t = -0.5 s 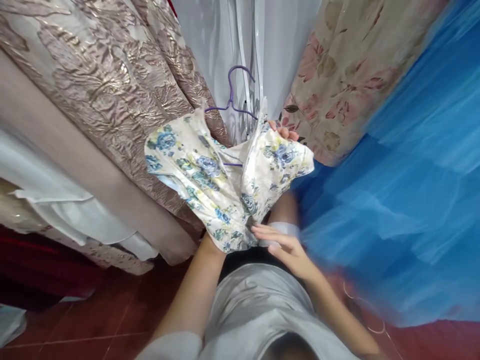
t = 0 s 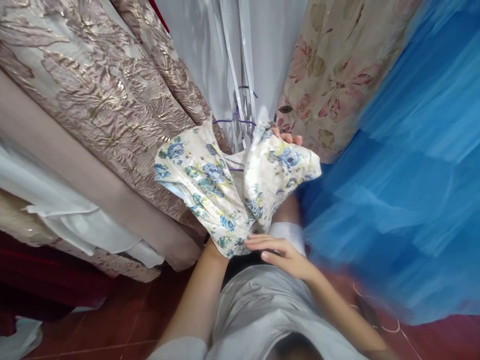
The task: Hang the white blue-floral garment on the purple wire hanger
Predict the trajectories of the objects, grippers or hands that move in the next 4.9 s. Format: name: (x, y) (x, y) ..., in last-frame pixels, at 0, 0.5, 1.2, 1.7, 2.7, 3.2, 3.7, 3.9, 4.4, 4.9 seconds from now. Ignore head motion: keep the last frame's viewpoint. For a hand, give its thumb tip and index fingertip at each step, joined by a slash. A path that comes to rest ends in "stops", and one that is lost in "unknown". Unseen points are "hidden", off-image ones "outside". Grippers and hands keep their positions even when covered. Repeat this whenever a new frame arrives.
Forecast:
white blue-floral garment: (236, 192) (241, 195) (243, 195) (241, 189) (242, 194) (240, 193) (240, 192) (238, 189) (251, 196) (254, 227)
right hand: (261, 259)/(248, 248) (255, 218)/(254, 214) (248, 217)/(252, 224) (245, 182)/(249, 194) (239, 162)/(244, 173) (238, 166)/(239, 172) (242, 160)/(246, 171) (235, 175)/(242, 185) (247, 213)/(252, 218) (258, 216)/(248, 228)

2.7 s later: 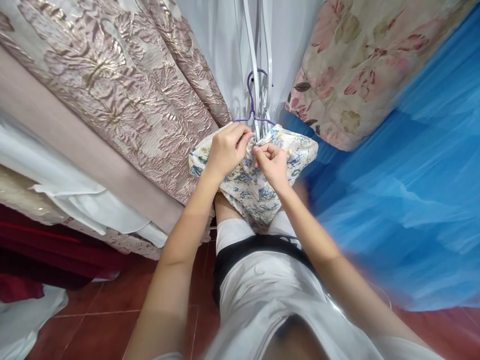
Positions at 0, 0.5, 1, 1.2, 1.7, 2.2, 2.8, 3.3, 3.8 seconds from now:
white blue-floral garment: (253, 180) (252, 179) (252, 178) (249, 175) (260, 183) (264, 214) (309, 211) (276, 195) (260, 204)
left hand: (252, 133)/(251, 139) (251, 133)/(248, 140) (256, 137)/(253, 144) (229, 117)/(232, 121) (196, 163)/(200, 171) (268, 188)/(269, 193) (260, 209)/(252, 210) (232, 204)/(228, 197) (235, 199)/(229, 198)
right hand: (252, 145)/(256, 158) (251, 149)/(250, 157) (256, 143)/(258, 156) (245, 160)/(252, 171) (255, 200)/(261, 206) (269, 204)/(256, 215) (365, 173)/(356, 174) (314, 124)/(317, 128) (273, 134)/(284, 145)

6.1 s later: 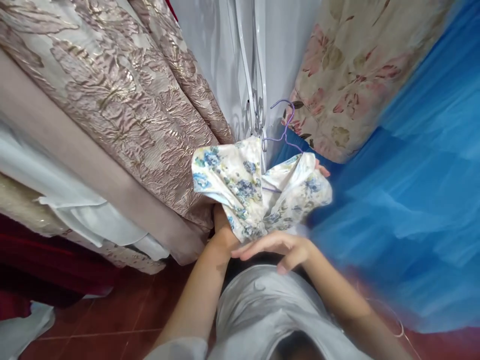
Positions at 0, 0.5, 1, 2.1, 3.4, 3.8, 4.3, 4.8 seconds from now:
white blue-floral garment: hidden hidden (252, 191) (257, 183) (256, 185) (255, 186) (280, 182) (279, 194)
right hand: (284, 285)/(244, 261) (271, 263)/(246, 247) (255, 208)/(256, 207) (265, 200)/(268, 212) (260, 150)/(268, 159) (261, 187)/(268, 194) (267, 208)/(269, 214) (297, 177)/(306, 167)

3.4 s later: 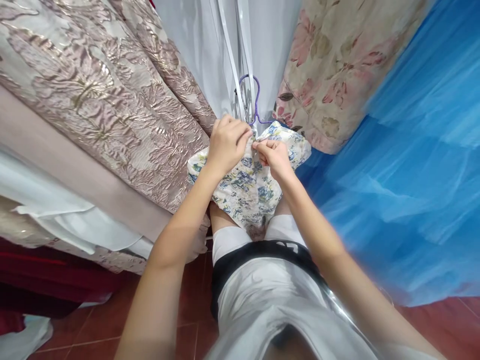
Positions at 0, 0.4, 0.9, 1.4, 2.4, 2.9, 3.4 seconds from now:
white blue-floral garment: (250, 180) (248, 181) (273, 176) (273, 188) (287, 227) (268, 204) (251, 195)
purple wire hanger: (256, 126) (256, 126) (256, 126) (256, 126) (256, 126) (256, 126) (260, 136)
left hand: (254, 132)/(249, 138) (194, 134)/(193, 139) (241, 184)/(243, 186) (262, 171)/(262, 172) (278, 211)/(276, 218) (225, 207)/(224, 204) (200, 169)/(201, 176)
right hand: (252, 144)/(260, 154) (254, 182)/(262, 189) (262, 202)/(264, 209) (290, 170)/(298, 160) (302, 218)/(302, 218) (302, 162)/(302, 161) (282, 165)/(283, 169)

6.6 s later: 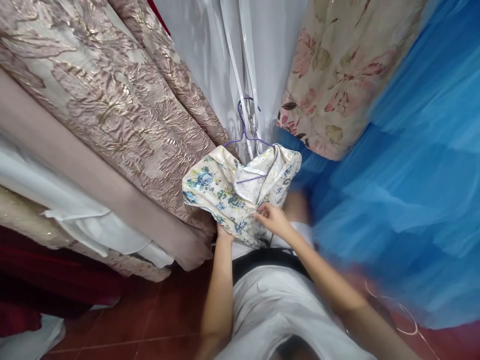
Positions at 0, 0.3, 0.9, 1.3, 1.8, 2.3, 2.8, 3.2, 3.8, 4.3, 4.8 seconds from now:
white blue-floral garment: (240, 197) (243, 194) (245, 188) (246, 188) (248, 193) (243, 191) (259, 204) (273, 234) (292, 211) (273, 195) (260, 192)
left hand: (224, 204)/(235, 199) (233, 213)/(232, 205) (260, 215)/(261, 215) (259, 225)/(259, 230) (245, 162)/(246, 160) (187, 151)/(187, 157) (231, 198)/(233, 200) (275, 212)/(270, 205) (258, 214)/(249, 222) (240, 204)/(232, 209) (210, 182)/(205, 167)
right hand: (253, 215)/(257, 213) (251, 204)/(253, 208) (258, 210)/(259, 214) (249, 159)/(248, 167) (248, 161)/(251, 170) (248, 199)/(251, 204) (256, 212)/(261, 218) (266, 219)/(271, 223) (320, 181)/(323, 185) (282, 144)/(290, 150) (277, 155)/(277, 156)

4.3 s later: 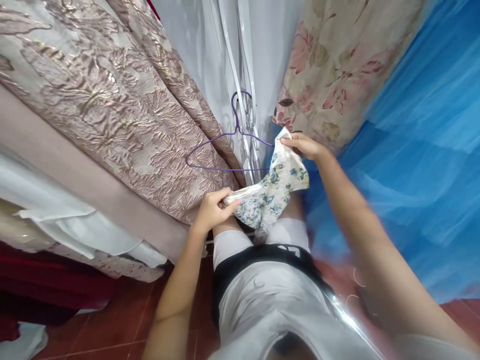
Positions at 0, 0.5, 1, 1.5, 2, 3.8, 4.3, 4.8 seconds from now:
white blue-floral garment: (270, 192) (257, 189) (251, 188) (251, 189) (253, 191) (242, 192) (247, 191) (252, 187)
purple wire hanger: (238, 145) (239, 145) (240, 144) (242, 144) (240, 144) hidden (256, 141) (256, 141)
left hand: (237, 202)/(228, 206) (206, 179)/(200, 164) (186, 172)/(190, 175) (192, 167)/(199, 171) (208, 149)/(210, 148) unknown
right hand: (279, 141)/(287, 146) (274, 152)/(274, 153) (278, 146)/(279, 149) (291, 149)/(286, 147) (293, 148)/(292, 151) (248, 226)/(236, 212) (261, 201)/(259, 201) (251, 199)/(255, 203)

